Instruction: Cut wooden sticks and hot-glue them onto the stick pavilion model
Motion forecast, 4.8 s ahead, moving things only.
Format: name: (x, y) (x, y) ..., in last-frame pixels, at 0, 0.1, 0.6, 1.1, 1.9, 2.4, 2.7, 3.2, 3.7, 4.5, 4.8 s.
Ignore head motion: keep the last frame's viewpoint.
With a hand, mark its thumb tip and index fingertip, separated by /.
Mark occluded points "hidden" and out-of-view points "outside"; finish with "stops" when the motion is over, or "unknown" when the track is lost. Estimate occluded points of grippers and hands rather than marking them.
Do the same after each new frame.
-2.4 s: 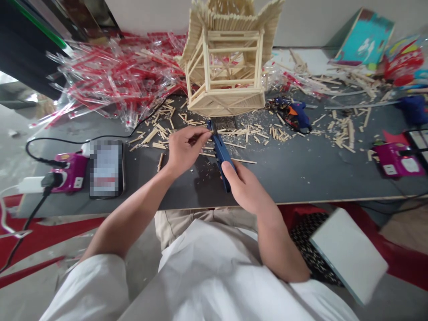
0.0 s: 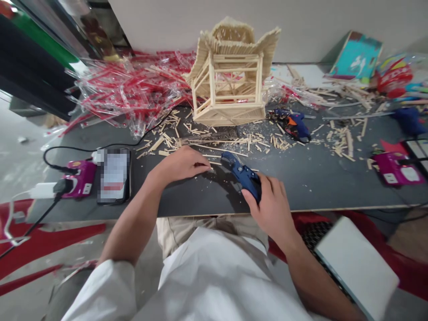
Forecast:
blue cutting pliers: (245, 176) (246, 176) (233, 192) stops
short wooden stick: hidden hidden hidden hidden (270, 140) (217, 151) (219, 148) (223, 145) (223, 146) (219, 148) (219, 147)
short wooden stick: hidden hidden hidden hidden hidden hidden hidden hidden (176, 128) (215, 149) (216, 148)
left hand: (210, 167)/(210, 171) (209, 166)/(209, 169) (204, 151)/(205, 153) (208, 150)/(209, 152) (211, 153)/(212, 154) (214, 155)/(212, 153) (197, 141)/(200, 140) (177, 133)/(179, 133) (177, 129)/(179, 129) (217, 150)/(212, 147) (217, 150)/(213, 146)
right hand: (245, 191)/(255, 175) (246, 192)/(256, 174) (239, 205)/(248, 180) (249, 173)/(253, 163) (271, 143)/(269, 142) (214, 154)/(217, 151) (218, 150)/(222, 151) (223, 147)/(226, 150) (224, 147)/(226, 149) (219, 150)/(222, 150) (220, 149)/(222, 150)

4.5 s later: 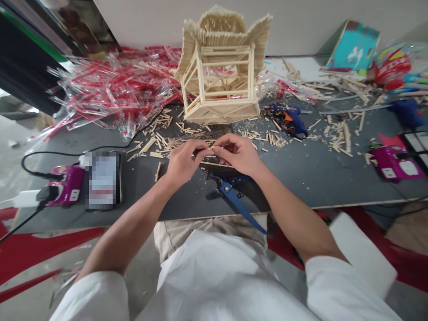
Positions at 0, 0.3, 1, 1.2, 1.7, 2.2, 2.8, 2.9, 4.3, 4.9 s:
left hand: (210, 149)/(205, 147) (210, 150)/(206, 146) (212, 151)/(212, 151) (215, 153)/(214, 152) (215, 153)/(214, 153) (217, 155)/(214, 155) (220, 158)/(215, 157) (220, 157)/(215, 158) (216, 154)/(213, 156) (209, 143)/(206, 146)
right hand: (211, 150)/(215, 150) (212, 149)/(216, 150) (213, 150)/(216, 150) (214, 151)/(217, 151) (214, 153)/(219, 153) (213, 154)/(218, 154) (214, 155)/(220, 155) (214, 155)/(221, 156) (220, 155)/(219, 148) (238, 213)/(241, 176)

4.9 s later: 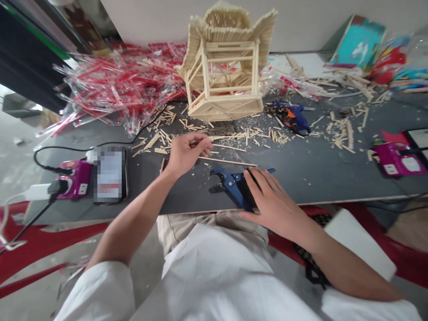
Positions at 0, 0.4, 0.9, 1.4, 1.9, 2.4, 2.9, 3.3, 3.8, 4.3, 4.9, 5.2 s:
blue cutting pliers: (234, 185) (244, 184) (229, 164) (228, 159) (224, 157) (222, 157) (222, 157) (222, 155) (219, 152) (277, 155) (294, 158) (295, 157)
short wooden stick: (211, 143) (206, 134) (210, 135) (214, 140) (212, 140) (212, 140) (212, 140) (212, 139) (213, 138) (206, 160) stops
left hand: (213, 139)/(210, 142) (207, 134)/(205, 136) (208, 138)/(207, 139) (213, 141)/(211, 144) (210, 141)/(209, 142) (209, 141)/(210, 144) (210, 140)/(210, 142) (210, 140)/(210, 141) (210, 140)/(212, 141) (204, 160)/(205, 163) (207, 147)/(209, 149) (208, 146)/(210, 147)
right hand: (240, 207)/(243, 171) (251, 195)/(249, 181) (227, 169)/(234, 184) (224, 167)/(228, 178) (220, 171)/(221, 171) (218, 170)/(219, 171) (220, 162)/(223, 176) (220, 162)/(223, 176) (221, 163)/(224, 175) (276, 166)/(270, 174) (286, 166)/(313, 156) (261, 156)/(259, 149)

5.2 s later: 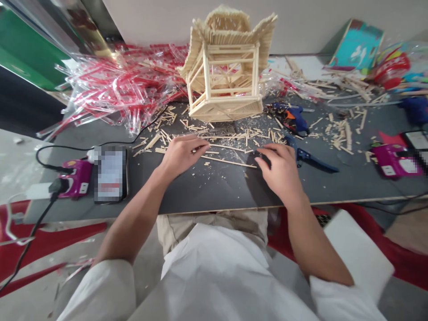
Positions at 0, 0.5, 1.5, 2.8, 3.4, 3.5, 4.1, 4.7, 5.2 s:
blue cutting pliers: (299, 157) (299, 157) (299, 157) (299, 157) (299, 157) (299, 157) (299, 157) (296, 162) (250, 172)
left hand: (208, 147)/(210, 148) (210, 146)/(213, 146) (213, 145)/(211, 145) (214, 146)/(211, 146) (215, 147)/(212, 147) (215, 147)/(212, 148) (213, 147)/(212, 150) (210, 139)/(208, 143) (210, 138)/(207, 142)
right hand: (260, 157)/(258, 150) (249, 144)/(245, 146) (214, 142)/(217, 141) (213, 144)/(216, 143) (211, 145)/(215, 144) (211, 146)/(215, 145) (228, 146)/(229, 138) (287, 171)/(314, 155) (258, 178)/(252, 187)

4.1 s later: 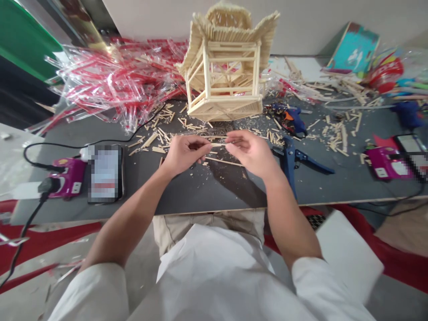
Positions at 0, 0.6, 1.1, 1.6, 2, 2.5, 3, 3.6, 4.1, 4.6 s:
blue cutting pliers: (294, 160) (295, 163) (250, 172) (223, 161) (222, 156) (222, 159) (222, 159) (230, 155) (282, 158) (319, 155)
short wooden stick: (213, 144) (208, 139) (209, 137) (213, 140) (212, 138) (211, 140) (212, 141) (207, 142) (206, 159) (204, 158)
left hand: (213, 146)/(211, 149) (210, 139)/(207, 142) (210, 137)/(207, 141) (212, 140)/(210, 146) (210, 140)/(209, 146) (210, 142)/(210, 144) (209, 143)/(210, 146) (206, 145)/(206, 149) (204, 159)/(204, 163) (203, 158)/(202, 160)
right hand: (228, 146)/(229, 138) (285, 172)/(313, 156) (258, 179)/(251, 188) (229, 164)/(224, 176) (223, 166)/(219, 174) (216, 172)/(220, 176) (214, 170)/(221, 178) (223, 168)/(227, 179) (271, 172)/(264, 179) (306, 168)/(292, 172)

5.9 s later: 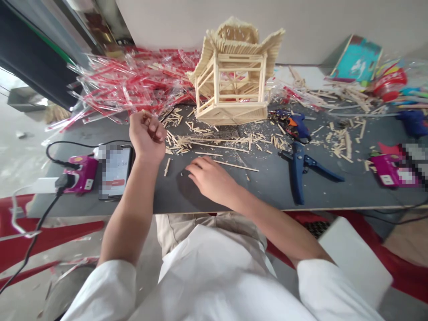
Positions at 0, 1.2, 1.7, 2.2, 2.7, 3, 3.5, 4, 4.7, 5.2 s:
left hand: (147, 107)/(147, 119) (215, 143)/(215, 149) (214, 146)/(217, 150) (209, 149)/(217, 149) (207, 152)/(219, 152) (205, 146)/(216, 147) (208, 145)/(215, 145) (209, 145)/(214, 146) (205, 143)/(216, 141) (204, 146)/(212, 149)
right hand: (191, 175)/(188, 174) (222, 139)/(221, 138) (223, 160)/(224, 149) (220, 158)/(223, 152) (219, 160)/(224, 157) (214, 151)/(222, 152) (222, 146)/(219, 139) (226, 146)/(218, 139) (228, 145)/(214, 138) (223, 144)/(211, 142)

